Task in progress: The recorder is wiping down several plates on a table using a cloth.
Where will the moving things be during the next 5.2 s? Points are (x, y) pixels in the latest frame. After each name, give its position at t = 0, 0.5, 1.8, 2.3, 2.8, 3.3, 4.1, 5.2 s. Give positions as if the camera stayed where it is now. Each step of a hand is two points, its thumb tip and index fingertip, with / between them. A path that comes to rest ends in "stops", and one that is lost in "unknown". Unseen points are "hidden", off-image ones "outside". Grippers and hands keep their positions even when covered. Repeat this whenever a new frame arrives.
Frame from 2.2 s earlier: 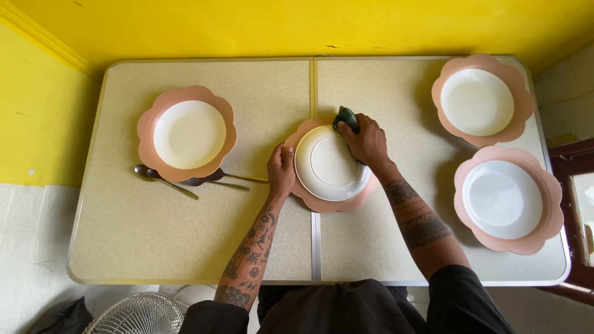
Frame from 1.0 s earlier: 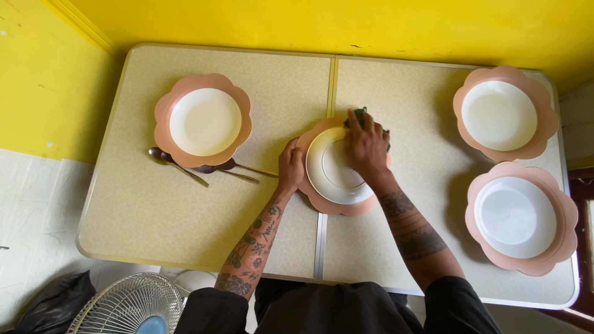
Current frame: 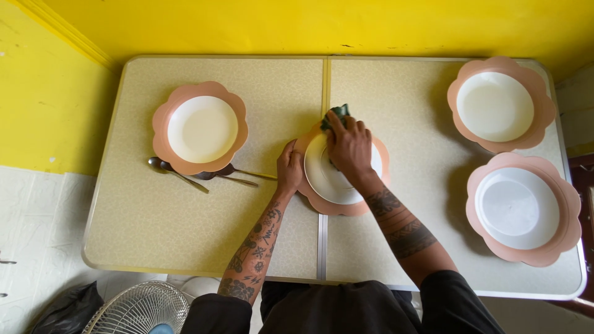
dark green cloth: (336, 121) (343, 129) (342, 122) (342, 129) (336, 124) (341, 129) (315, 131) (319, 129)
right hand: (329, 131)/(330, 111) (339, 132)/(344, 112) (324, 135)/(343, 107) (339, 146)/(348, 115) (329, 130)/(336, 112) (338, 130)/(343, 112) (313, 137)/(313, 117) (318, 136)/(318, 115)

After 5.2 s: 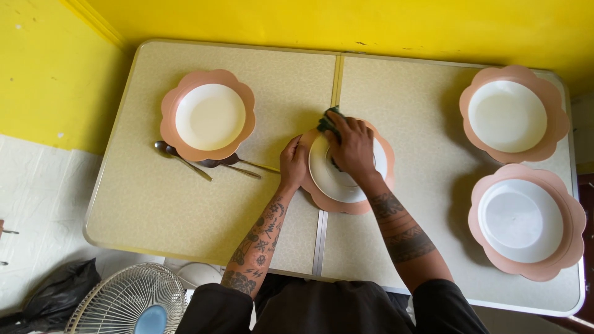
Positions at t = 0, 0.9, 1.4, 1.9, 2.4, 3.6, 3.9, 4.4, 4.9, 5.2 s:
dark green cloth: (329, 125) (328, 124) (370, 124) (334, 124) (347, 120) (326, 128) (362, 127) (325, 125) (354, 120) (322, 124)
right hand: (328, 133)/(330, 112) (325, 131)/(328, 110) (367, 126)/(375, 109) (332, 132)/(336, 110) (345, 126)/(350, 108) (324, 135)/(326, 113) (358, 130)/(365, 111) (323, 131)/(325, 111) (351, 126)/(358, 107) (320, 132)/(322, 111)

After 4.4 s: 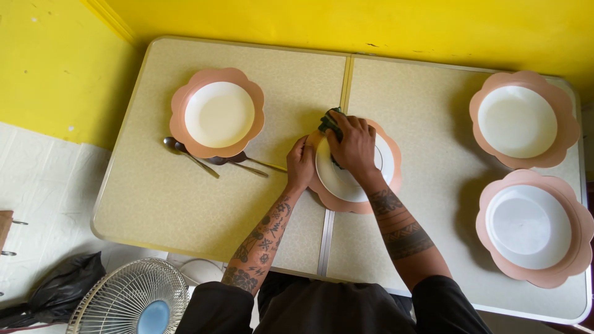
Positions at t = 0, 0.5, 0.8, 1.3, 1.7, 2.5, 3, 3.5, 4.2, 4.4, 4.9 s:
white plate with pink scalloped rim: (354, 165) (352, 161) (353, 163) (353, 169) (354, 169) (334, 139) (342, 133) (334, 134) (349, 158) stops
dark green cloth: (331, 125) (361, 122) (329, 124) (374, 137) (327, 133) (351, 139) (379, 128) (364, 127) (363, 122) (384, 131) (335, 130)
left hand: (308, 143)/(312, 134) (309, 140)/(312, 132) (306, 141)/(311, 134) (314, 142)/(316, 136) (312, 140)/(317, 137) (290, 139)/(289, 132) (307, 145)/(306, 145) (294, 135)/(287, 123) (309, 138)/(309, 132) stops
right hand: (329, 132)/(332, 112) (357, 127)/(366, 108) (327, 132)/(329, 112) (372, 137)/(373, 119) (326, 137)/(329, 117) (347, 148)/(361, 130) (376, 134)/(393, 118) (361, 134)/(377, 116) (358, 126)/(368, 103) (378, 133)/(385, 116) (328, 141)/(338, 115)

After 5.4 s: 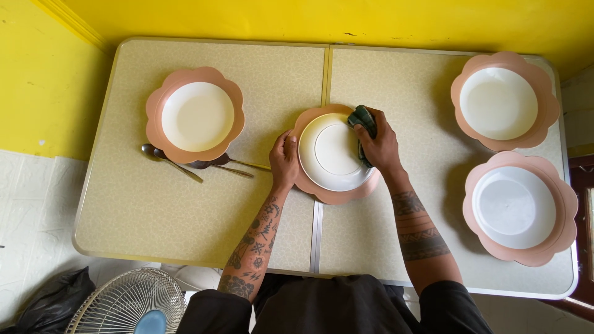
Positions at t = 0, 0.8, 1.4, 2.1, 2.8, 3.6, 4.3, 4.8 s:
dark green cloth: (363, 125) (363, 124) (315, 122) (334, 119) (356, 127) (354, 124) (369, 128) (313, 127)
right hand: (356, 125)/(364, 109) (357, 125)/(365, 107) (310, 126)/(317, 104) (331, 122)/(338, 103) (351, 126)/(360, 110) (349, 123)/(359, 107) (360, 125)/(369, 111) (308, 130)/(313, 110)

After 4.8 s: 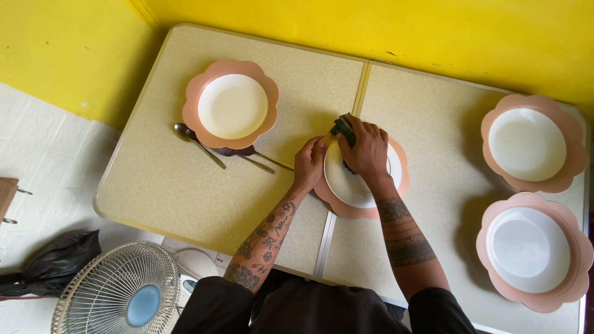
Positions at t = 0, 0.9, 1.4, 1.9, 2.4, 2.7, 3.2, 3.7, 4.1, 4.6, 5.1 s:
white plate with pink scalloped rim: (362, 173) (366, 151) (353, 144) (356, 144) (370, 163) (369, 163) (372, 167) (373, 173) stops
dark green cloth: (345, 133) (365, 150) (368, 137) (375, 137) (361, 142) (391, 135) (354, 132) (409, 150) (372, 140) (397, 144) (364, 137)
left hand: (321, 143)/(322, 137) (323, 156)/(328, 155) (320, 161)/(323, 159) (323, 158)/(324, 155) (330, 140)/(331, 146) (334, 140)/(333, 142) (331, 143)/(333, 146) (338, 145)/(335, 145) (335, 144)/(333, 146) stops
right hand: (340, 136)/(348, 117) (359, 161)/(373, 139) (362, 147)/(375, 126) (373, 149)/(383, 128) (357, 156)/(371, 130) (384, 143)/(399, 120) (351, 138)/(363, 115) (404, 151)/(414, 133) (363, 144)/(376, 125) (391, 141)/(402, 126) (357, 141)/(369, 122)

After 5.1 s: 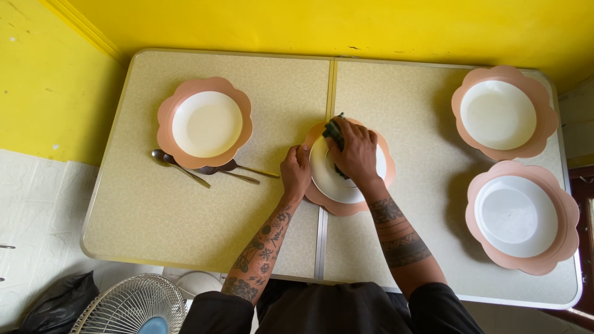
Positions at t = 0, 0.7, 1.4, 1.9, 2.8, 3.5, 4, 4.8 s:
dark green cloth: (334, 134) (349, 133) (367, 136) (330, 139) (328, 139) (335, 135) (364, 140) (348, 138)
right hand: (328, 139)/(337, 118) (341, 135)/(354, 117) (359, 136)/(371, 120) (324, 143)/(333, 122) (323, 141)/(330, 122) (332, 136)/(339, 118) (357, 140)/(365, 121) (342, 143)/(345, 121)

